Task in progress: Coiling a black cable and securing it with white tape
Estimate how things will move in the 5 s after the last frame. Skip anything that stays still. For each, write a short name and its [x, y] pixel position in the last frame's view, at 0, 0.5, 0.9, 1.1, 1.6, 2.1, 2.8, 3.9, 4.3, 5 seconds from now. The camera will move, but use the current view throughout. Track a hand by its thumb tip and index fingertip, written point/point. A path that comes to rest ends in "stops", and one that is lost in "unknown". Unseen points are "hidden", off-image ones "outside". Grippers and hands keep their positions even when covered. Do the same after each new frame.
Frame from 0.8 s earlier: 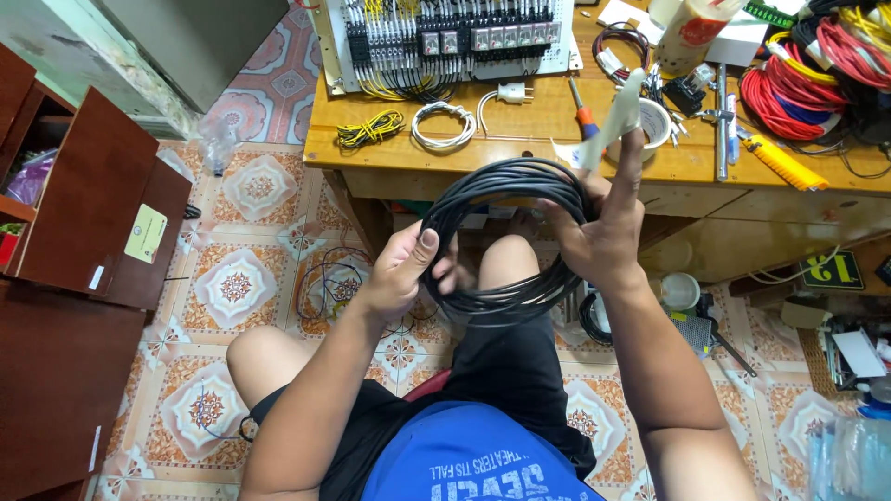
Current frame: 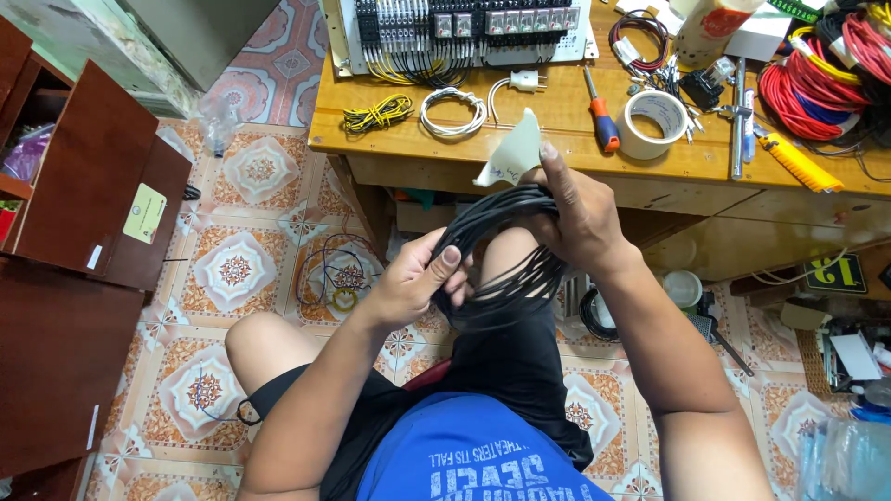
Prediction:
coil of black cable: [501, 255] [498, 243] [477, 242] [476, 242] [485, 231] [483, 236] [485, 229] [494, 222] [485, 232] [477, 244]
strip of white tape: [512, 153] [518, 132] [599, 160] [629, 259] [511, 284] [497, 272] [508, 266] [496, 257] [490, 263] [490, 275]
left hand: [457, 247]/[472, 264] [458, 232]/[472, 248] [448, 237]/[447, 247] [449, 233]/[452, 235] [450, 227]/[457, 211] [457, 226]/[463, 213] [468, 220]/[475, 205] [484, 247]/[474, 217] [462, 220]/[465, 217] [464, 218]/[462, 225]
right hand: [529, 200]/[545, 145] [517, 208]/[568, 109] [648, 186]/[680, 126] [669, 219]/[665, 194] [495, 256]/[499, 238] [489, 248]/[518, 186] [508, 225]/[544, 175] [491, 219]/[533, 170] [488, 224]/[525, 180] [497, 242]/[509, 196]

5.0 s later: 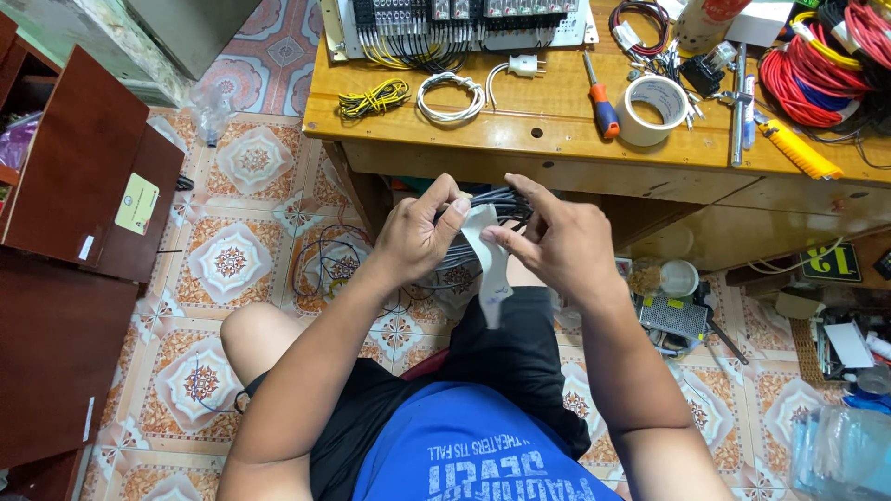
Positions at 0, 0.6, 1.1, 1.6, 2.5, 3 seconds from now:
coil of black cable: [476, 230] [486, 238] [490, 232] [477, 233] [480, 256] [480, 249]
strip of white tape: [489, 260] [493, 250] [483, 239] [485, 223] [474, 221] [473, 218]
left hand: [463, 203]/[460, 210] [469, 213]/[477, 210] [473, 221]/[476, 216] [482, 245]/[487, 222] [474, 247]/[441, 165] [481, 248]/[454, 190]
right hand: [496, 228]/[508, 181] [491, 255]/[489, 214] [490, 233]/[485, 201] [496, 210]/[490, 211] [500, 221]/[501, 210] [491, 258]/[496, 242]

